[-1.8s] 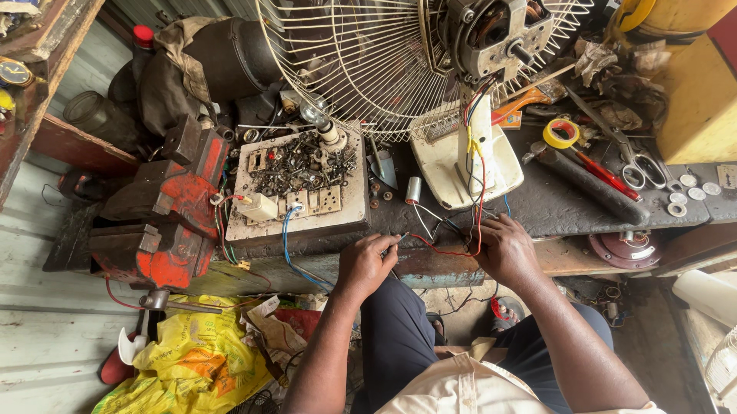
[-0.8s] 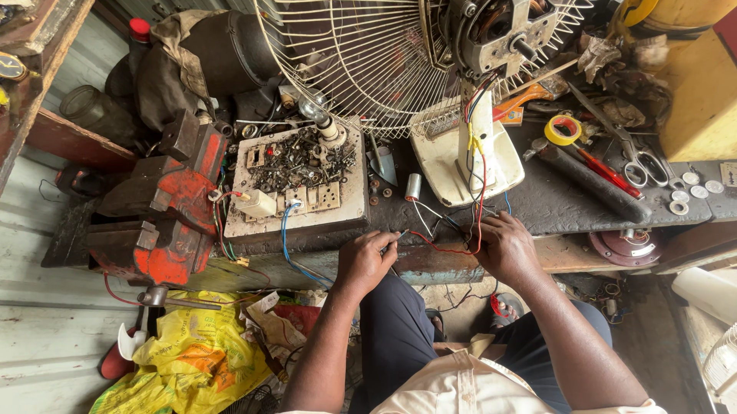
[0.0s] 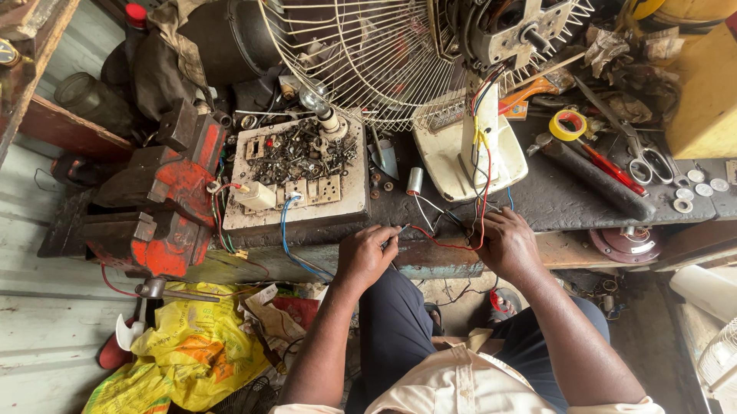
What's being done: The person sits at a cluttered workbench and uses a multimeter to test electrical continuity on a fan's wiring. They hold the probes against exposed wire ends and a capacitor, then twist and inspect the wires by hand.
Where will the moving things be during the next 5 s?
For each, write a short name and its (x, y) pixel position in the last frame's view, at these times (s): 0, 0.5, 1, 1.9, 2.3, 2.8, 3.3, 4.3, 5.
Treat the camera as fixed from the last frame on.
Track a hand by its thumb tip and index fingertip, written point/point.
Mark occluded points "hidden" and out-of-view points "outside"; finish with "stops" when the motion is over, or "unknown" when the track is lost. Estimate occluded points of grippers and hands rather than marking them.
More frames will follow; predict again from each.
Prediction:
right hand: (474, 238)/(479, 234) (474, 238)/(477, 234) (474, 238)/(478, 236) (474, 236)/(470, 227) (473, 237)/(472, 231) (472, 238)/(473, 233) (473, 237)/(470, 229) (463, 232)/(460, 223) (464, 232)/(461, 225)

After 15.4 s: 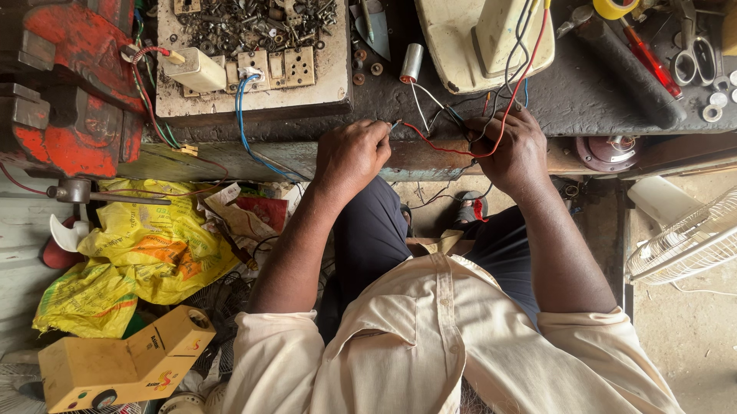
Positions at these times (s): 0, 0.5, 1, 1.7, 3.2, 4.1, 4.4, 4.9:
bunch of red, black and blue fan wires: (497, 129) (497, 130) (497, 130) (497, 130) (495, 130) (496, 135) (491, 136) (479, 135)
right hand: (476, 137)/(471, 126) (474, 138)/(471, 127) (473, 136)/(471, 126) (473, 136)/(471, 127) (473, 138)/(470, 127) (476, 138)/(474, 125) (475, 140)/(477, 124) (481, 144)/(484, 135)

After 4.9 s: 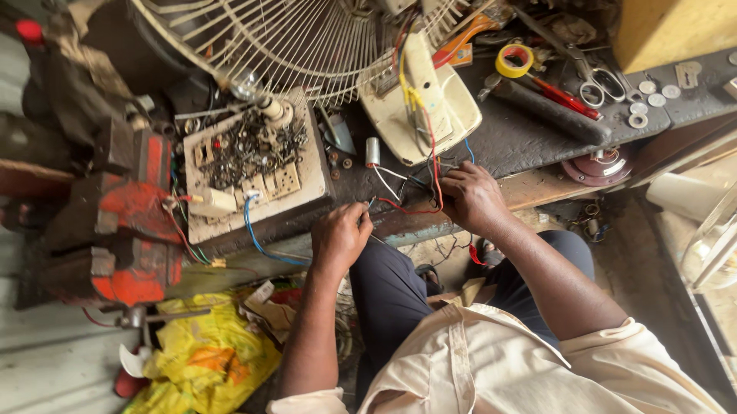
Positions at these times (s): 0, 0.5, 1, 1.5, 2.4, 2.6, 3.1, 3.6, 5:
thin test probe with wire lead: (370, 205) (369, 205) (365, 207) (365, 208) (367, 207) (368, 208) (368, 207) (368, 203) (369, 247)
blue test probe with wire lead: (423, 185) (420, 183) (416, 185) (412, 187) (416, 185) (416, 187) (416, 187) (416, 189) (513, 192)
bunch of red, black and blue fan wires: (436, 193) (429, 190) (432, 193) (433, 198) (436, 198) (436, 198) (438, 197) (438, 197) (469, 183)
left hand: (367, 214)/(364, 207) (366, 214)/(364, 207) (363, 217)/(359, 211) (360, 219)/(357, 217) (363, 220)/(360, 215) (364, 219)/(359, 217) (364, 220)/(360, 214) (366, 218)/(360, 208) (369, 259)/(370, 257)
right hand: (441, 199)/(440, 192) (435, 198)/(430, 183) (438, 201)/(438, 195) (436, 200)/(441, 197) (436, 197)/(438, 190) (435, 197)/(437, 190) (433, 196)/(436, 191) (435, 199)/(436, 194) (521, 208)/(525, 192)

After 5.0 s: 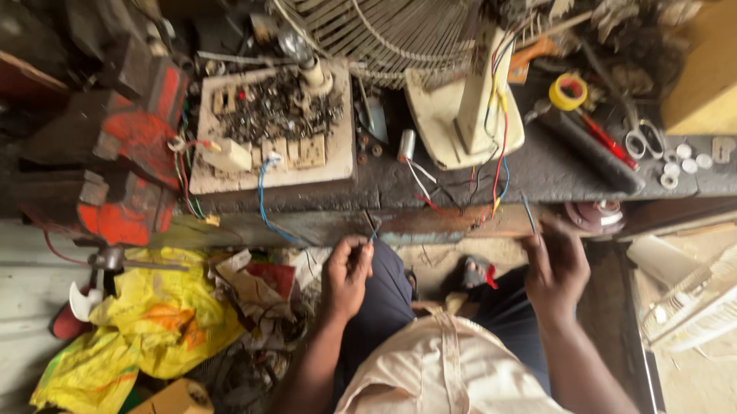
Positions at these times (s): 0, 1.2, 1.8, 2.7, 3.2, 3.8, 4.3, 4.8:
thin test probe with wire lead: (373, 237) (439, 286) (443, 281) (437, 278) (441, 284) (438, 279) (429, 280) (433, 268)
blue test probe with wire lead: (530, 219) (431, 270) (439, 291) (433, 269) (464, 261) (457, 261) (409, 263) (403, 253)
left hand: (370, 249)/(371, 247) (441, 288)/(445, 284) (436, 286)/(438, 281) (440, 291)/(444, 285) (432, 290)/(432, 283) (430, 286)/(430, 279) (427, 286)/(431, 280) (422, 274)/(423, 268)
right hand: (534, 236)/(542, 222) (449, 293)/(451, 278) (449, 305)/(450, 292) (450, 303)/(445, 296) (474, 285)/(471, 275) (468, 286)/(464, 277) (431, 306)/(429, 295) (567, 168)/(562, 155)

